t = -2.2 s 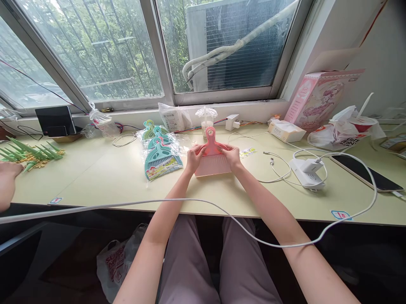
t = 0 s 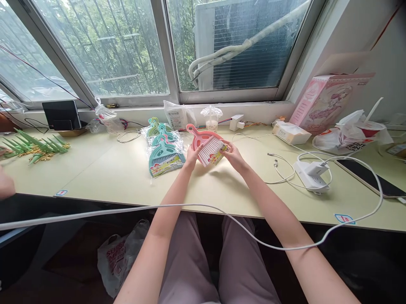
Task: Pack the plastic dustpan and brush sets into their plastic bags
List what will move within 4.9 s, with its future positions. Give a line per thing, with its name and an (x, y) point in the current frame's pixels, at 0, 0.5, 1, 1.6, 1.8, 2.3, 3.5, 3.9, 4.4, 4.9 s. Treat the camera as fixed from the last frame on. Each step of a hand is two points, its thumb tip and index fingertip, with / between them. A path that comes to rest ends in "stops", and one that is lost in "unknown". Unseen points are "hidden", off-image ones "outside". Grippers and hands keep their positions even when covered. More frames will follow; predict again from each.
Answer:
pink plastic dustpan: (209, 145) (210, 146) (212, 143) (217, 146) (218, 144) (229, 146) (222, 149) (223, 147) (222, 145) (219, 140)
pink hand brush: (207, 145) (209, 147) (211, 143) (216, 146) (216, 144) (227, 146) (220, 148) (221, 146) (220, 144) (218, 137)
colorful paper label: (218, 154) (223, 147) (224, 150) (222, 153) (225, 149) (236, 150) (233, 150) (232, 148) (230, 145) (229, 143)
clear plastic bag: (189, 147) (189, 147) (189, 147) (189, 147) (189, 147) (192, 148) (198, 135) (198, 132) (194, 119) (198, 115)
left hand: (205, 143)/(203, 140) (209, 145)/(203, 142) (217, 152)/(205, 142) (216, 154)/(210, 141) (207, 143)/(209, 139) (206, 152)/(203, 159) (204, 146)/(207, 142) (207, 147)/(210, 142) (207, 148)/(212, 140) (184, 137)/(166, 138)
right hand: (219, 149)/(221, 140) (222, 145)/(227, 138) (222, 148)/(227, 150) (220, 148)/(225, 147) (222, 147)/(227, 146) (233, 147)/(238, 145) (227, 148)/(231, 144) (228, 144)/(232, 142) (226, 144)/(229, 140) (227, 143)/(229, 140)

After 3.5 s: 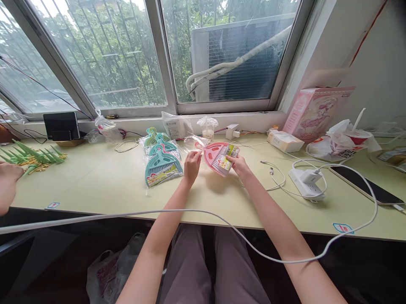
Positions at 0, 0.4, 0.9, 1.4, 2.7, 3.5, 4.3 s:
pink plastic dustpan: (218, 157) (220, 155) (218, 154) (216, 149) (218, 146) (223, 152) (229, 140)
pink hand brush: (217, 156) (218, 155) (217, 152) (214, 146) (216, 145) (221, 151) (227, 139)
colorful paper label: (229, 159) (227, 157) (225, 154) (224, 153) (223, 154) (228, 157) (236, 147)
clear plastic bag: (193, 144) (193, 142) (189, 131) (193, 127) (212, 137) (220, 144) (224, 132)
left hand: (201, 154)/(203, 151) (204, 156)/(207, 151) (203, 157)/(208, 149) (180, 146)/(163, 148) (217, 159)/(209, 147) (216, 153)/(210, 157) (229, 150)/(228, 141)
right hand: (224, 156)/(227, 152) (224, 153)/(229, 150) (222, 153)/(225, 149) (223, 152)/(225, 149) (224, 152)/(228, 149) (231, 149)/(233, 150) (236, 145)/(236, 147)

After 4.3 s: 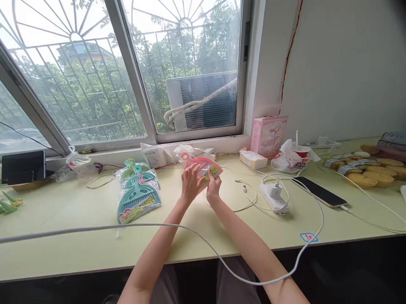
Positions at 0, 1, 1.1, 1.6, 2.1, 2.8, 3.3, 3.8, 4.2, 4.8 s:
pink plastic dustpan: (202, 167) (203, 172) (208, 170) (205, 171) (200, 171) (187, 177) (190, 184) (194, 180) (193, 178) (155, 202)
pink hand brush: (200, 166) (202, 170) (206, 169) (204, 170) (199, 170) (186, 175) (190, 182) (193, 179) (192, 176) (154, 199)
colorful paper label: (209, 173) (208, 178) (212, 176) (209, 177) (204, 178) (191, 180) (192, 186) (197, 184) (196, 183) (159, 210)
clear plastic bag: (195, 161) (200, 168) (205, 167) (203, 169) (199, 169) (187, 177) (190, 184) (194, 180) (193, 178) (155, 202)
left hand: (203, 177)/(201, 169) (200, 181)/(199, 173) (206, 185)/(205, 177) (206, 185)/(204, 179) (202, 184)/(200, 179) (184, 185)/(185, 181) (188, 187)/(190, 182) (190, 188)/(187, 176) (191, 188)/(179, 173) (141, 229)/(124, 218)
right hand: (208, 172)/(210, 173) (215, 173)/(216, 170) (217, 173)/(218, 170) (215, 172)/(216, 170) (209, 173)/(209, 172) (205, 178)/(205, 177) (204, 177)/(206, 179) (210, 179)/(215, 169) (209, 178)/(218, 168) (176, 201)/(180, 182)

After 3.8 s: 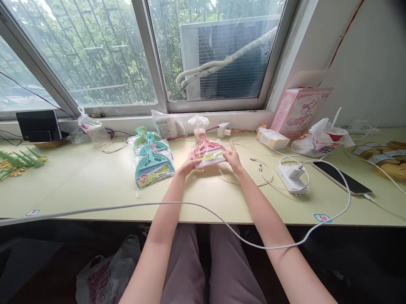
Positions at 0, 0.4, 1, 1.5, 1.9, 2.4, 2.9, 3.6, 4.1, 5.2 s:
pink plastic dustpan: (208, 153) (208, 150) (172, 169) (155, 178) (156, 160) (157, 163) (157, 175) (159, 173) (159, 176) (188, 149)
pink hand brush: (207, 151) (207, 148) (171, 166) (155, 176) (156, 158) (156, 161) (156, 173) (159, 171) (158, 175) (188, 148)
colorful paper label: (211, 157) (211, 156) (176, 177) (157, 185) (158, 166) (160, 170) (159, 182) (162, 179) (162, 183) (192, 156)
clear plastic bag: (208, 153) (208, 150) (172, 169) (155, 178) (156, 160) (157, 163) (157, 176) (159, 174) (159, 178) (188, 150)
left hand: (204, 160)/(200, 148) (206, 160)/(193, 144) (160, 191)/(143, 181) (140, 194)/(136, 190) (143, 172)/(139, 165) (146, 165)/(130, 160) (127, 180)/(123, 175) (141, 183)/(138, 184) (139, 188)/(137, 195) (181, 151)/(181, 148)
right hand: (224, 153)/(230, 144) (224, 152)/(234, 143) (192, 170)/(196, 153) (173, 181)/(171, 173) (171, 164)/(171, 157) (170, 162)/(178, 152) (206, 155)/(206, 154) (192, 164)/(195, 165) (177, 174)/(177, 174) (199, 159)/(198, 164)

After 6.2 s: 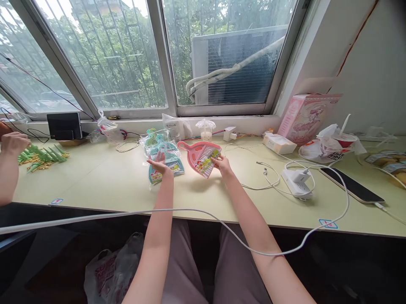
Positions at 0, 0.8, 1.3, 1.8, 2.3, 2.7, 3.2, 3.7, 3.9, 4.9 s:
pink plastic dustpan: (202, 157) (207, 153) (206, 151) (201, 150) (204, 154) (213, 154) (207, 155) (191, 148) (211, 173) (205, 164)
pink hand brush: (200, 156) (206, 152) (205, 150) (201, 150) (204, 154) (215, 150) (211, 154) (236, 150) (246, 167) (247, 176)
colorful paper label: (209, 162) (210, 159) (211, 158) (256, 158) (257, 162) stops
clear plastic bag: (162, 152) (115, 182) (122, 177) stops
left hand: (150, 159)/(152, 154) (137, 170)/(134, 166) (165, 155)/(163, 150) (192, 151)/(193, 152) (195, 151)/(197, 151) (210, 157)/(209, 151) (202, 150)/(205, 146) (181, 146)/(186, 147) (205, 162)/(203, 167) (195, 155)/(196, 153)
right hand: (208, 158)/(213, 156) (213, 157)/(217, 154) (213, 155)/(217, 153) (253, 157)/(250, 155) (232, 154)/(241, 147) (212, 154)/(215, 152) (211, 151)/(211, 150) (232, 143)/(232, 144) (238, 159)/(242, 162) (242, 163)/(241, 160)

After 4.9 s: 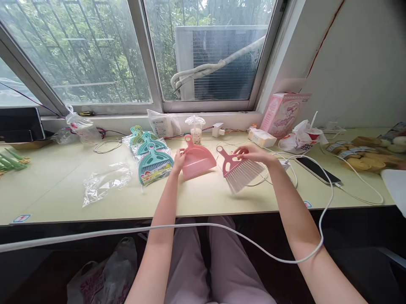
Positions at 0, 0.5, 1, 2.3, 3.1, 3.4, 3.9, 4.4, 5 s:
pink plastic dustpan: (197, 160) (199, 164) (204, 166) (192, 152) (194, 155) (196, 156) (195, 156) (195, 151) (201, 151)
pink hand brush: (238, 169) (199, 160) (203, 162) (192, 152) (193, 155) (194, 156) (194, 156) (194, 151) (199, 151)
colorful paper label: (253, 156) (253, 156) (253, 156) (232, 157) (230, 156) (209, 151) (203, 157) (204, 155) (207, 160)
left hand: (187, 152)/(187, 150) (198, 154)/(199, 150) (201, 155)/(202, 152) (192, 153)/(186, 148) (190, 156)/(188, 152) (193, 154)/(191, 151) (194, 153)/(191, 150) (197, 157)/(192, 147) (202, 160)/(195, 147)
right hand: (234, 157)/(232, 155) (206, 151)/(205, 150) (206, 153)/(205, 153) (228, 158)/(228, 156) (232, 154)/(230, 154) (212, 155)/(209, 154) (205, 160)/(202, 162) (204, 159)/(201, 159) (207, 156)/(209, 151)

